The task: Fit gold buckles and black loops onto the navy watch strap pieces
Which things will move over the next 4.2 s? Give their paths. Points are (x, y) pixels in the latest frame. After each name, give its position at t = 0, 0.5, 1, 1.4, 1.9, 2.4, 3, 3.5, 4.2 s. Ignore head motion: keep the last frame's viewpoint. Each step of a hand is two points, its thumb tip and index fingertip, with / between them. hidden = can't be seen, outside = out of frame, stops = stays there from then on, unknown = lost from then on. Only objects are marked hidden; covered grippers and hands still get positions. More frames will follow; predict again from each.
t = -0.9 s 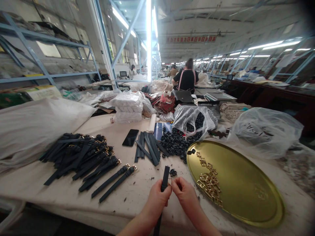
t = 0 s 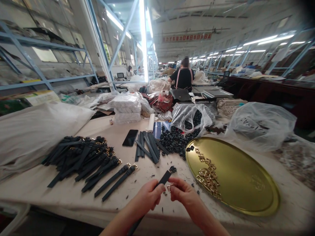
navy strap piece: (157, 189) (160, 194) (159, 191) (160, 194) (160, 202) (158, 185) (159, 184) (158, 197) (156, 198)
gold buckle: (169, 187) (168, 184) (160, 189) (161, 193) (163, 199) hidden hidden (160, 192) (164, 194)
black keeper loop: hidden hidden hidden hidden hidden (171, 168) (166, 177) (164, 191) hidden
left hand: (164, 187)/(165, 193) (161, 196)/(160, 205) (161, 195)/(162, 197) (163, 194)/(162, 201) (166, 203)/(160, 209) (162, 184)/(162, 189) (163, 182)/(163, 190) (163, 197)/(166, 197) (163, 200)/(159, 197)
right hand: (170, 187)/(168, 180) (169, 184)/(167, 180) (161, 191)/(160, 192) (166, 193)/(165, 198) (164, 197)/(168, 203) (175, 168)/(172, 167) (168, 175)/(168, 175) (165, 186)/(164, 187) (164, 196)/(162, 202)

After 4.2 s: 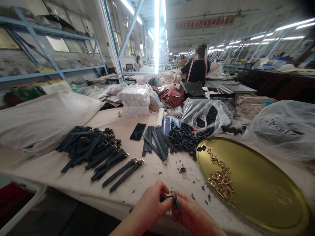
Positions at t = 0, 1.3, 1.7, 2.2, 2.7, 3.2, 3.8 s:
navy strap piece: (165, 198) (173, 222) (177, 224) (175, 219) (167, 209) (153, 197) (108, 156)
gold buckle: (174, 195) hidden hidden hidden hidden (167, 195) (124, 146)
black keeper loop: hidden (176, 223) (179, 226) (177, 219) (171, 209) (163, 197) hidden
left hand: (172, 201)/(167, 196) (173, 228)/(175, 215) (174, 228)/(180, 215) (173, 218)/(177, 209) (170, 217)/(174, 202) (156, 199)/(159, 188) (119, 152)/(121, 146)
right hand: (174, 198)/(171, 203) (180, 222)/(178, 228) (184, 223)/(181, 225) (182, 220)/(181, 225) (175, 205)/(170, 203) (171, 200)/(168, 186) (176, 194)/(172, 191)

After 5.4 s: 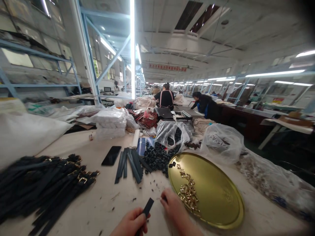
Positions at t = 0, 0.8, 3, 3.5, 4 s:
navy strap piece: (145, 214) outside (150, 201) (141, 211) (142, 212)
black keeper loop: (161, 199) (156, 204) hidden hidden hidden
gold buckle: hidden hidden (156, 198) (149, 211) (148, 219)
left hand: (150, 215)/(149, 220) (151, 221)/(156, 223) (156, 206)/(154, 206) (148, 216)/(147, 218) (147, 216)/(146, 220)
right hand: (165, 201)/(161, 202) (158, 202)/(156, 201) (155, 195)/(152, 196) (150, 216)/(150, 228) (148, 220)/(150, 232)

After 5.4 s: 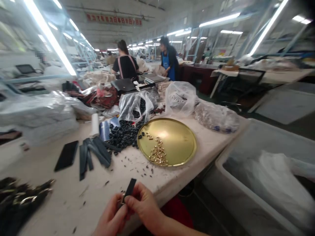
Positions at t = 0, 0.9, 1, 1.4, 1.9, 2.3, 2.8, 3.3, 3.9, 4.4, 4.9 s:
navy strap piece: (125, 197) (124, 208) (122, 208) (120, 212) (119, 215) (119, 216) (117, 196) (113, 183) (111, 196) (112, 207) (112, 209)
gold buckle: (122, 200) (123, 209) (122, 210) (119, 211) (118, 212) (118, 213) hidden hidden (110, 196) (116, 201) (123, 193)
black keeper loop: (140, 136) (140, 136) (140, 136) (140, 136) (140, 136) (140, 136) (140, 136) (138, 142) (125, 186) (129, 196) (129, 198)
left hand: (130, 203)/(127, 205) (122, 211)/(121, 218) (121, 212)/(120, 220) (120, 213)/(119, 222) (119, 213)/(116, 226) (119, 219)/(118, 228) (120, 195)/(123, 190) (116, 178)/(117, 185) (115, 196)/(118, 195) (113, 206)/(113, 198) (115, 208)/(117, 209)
right hand: (124, 199)/(128, 197) (124, 206)/(127, 208) (122, 206)/(125, 209) (115, 219)/(118, 214) (115, 218)/(119, 213) (121, 212)/(126, 212) (120, 188)/(123, 194) (132, 145)/(133, 146) (114, 187)/(118, 184) (120, 192)/(120, 196) (119, 195)/(126, 199)

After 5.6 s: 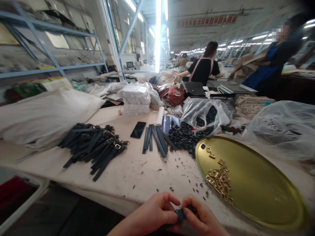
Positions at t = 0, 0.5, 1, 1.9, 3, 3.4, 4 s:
navy strap piece: (177, 214) (176, 214) (174, 214) (168, 202) (112, 165) stops
black keeper loop: (181, 215) (180, 216) (180, 217) (171, 202) hidden hidden hidden
navy strap piece: hidden hidden hidden hidden (152, 136) (155, 145) (160, 146)
heap of gold buckles: (220, 180) (220, 180) (220, 180) (220, 180) (216, 179) (215, 175) hidden

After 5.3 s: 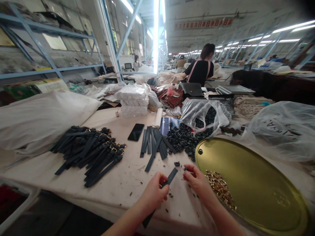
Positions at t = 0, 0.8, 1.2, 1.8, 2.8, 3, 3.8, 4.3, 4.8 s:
navy strap piece: (161, 191) (164, 209) (167, 198) (160, 200) (172, 215) (178, 210) (172, 191) (174, 204) (179, 185)
black keeper loop: (185, 169) (184, 186) (186, 191) (184, 192) (177, 213) (175, 212) hidden hidden hidden
black keeper loop: (200, 151) (200, 151) (200, 151) (200, 151) (200, 151) (200, 151) (202, 152) (201, 167) (201, 167)
gold buckle: hidden hidden hidden hidden hidden hidden hidden (208, 170) (190, 182)
left hand: (167, 187)/(167, 183) (172, 207)/(177, 198) (171, 199)/(176, 200) (167, 202)/(172, 193) (174, 221)/(178, 226) (175, 217)/(179, 204) (173, 194)/(173, 199) (174, 206)/(175, 210) (184, 188)/(185, 188)
right hand: (184, 171)/(184, 167) (186, 184)/(183, 180) (188, 189)/(189, 191) (186, 192)/(186, 190) (178, 212)/(180, 210) (177, 210)/(179, 209) (200, 154)/(198, 154) (209, 173)/(210, 173) (189, 187)/(186, 184)

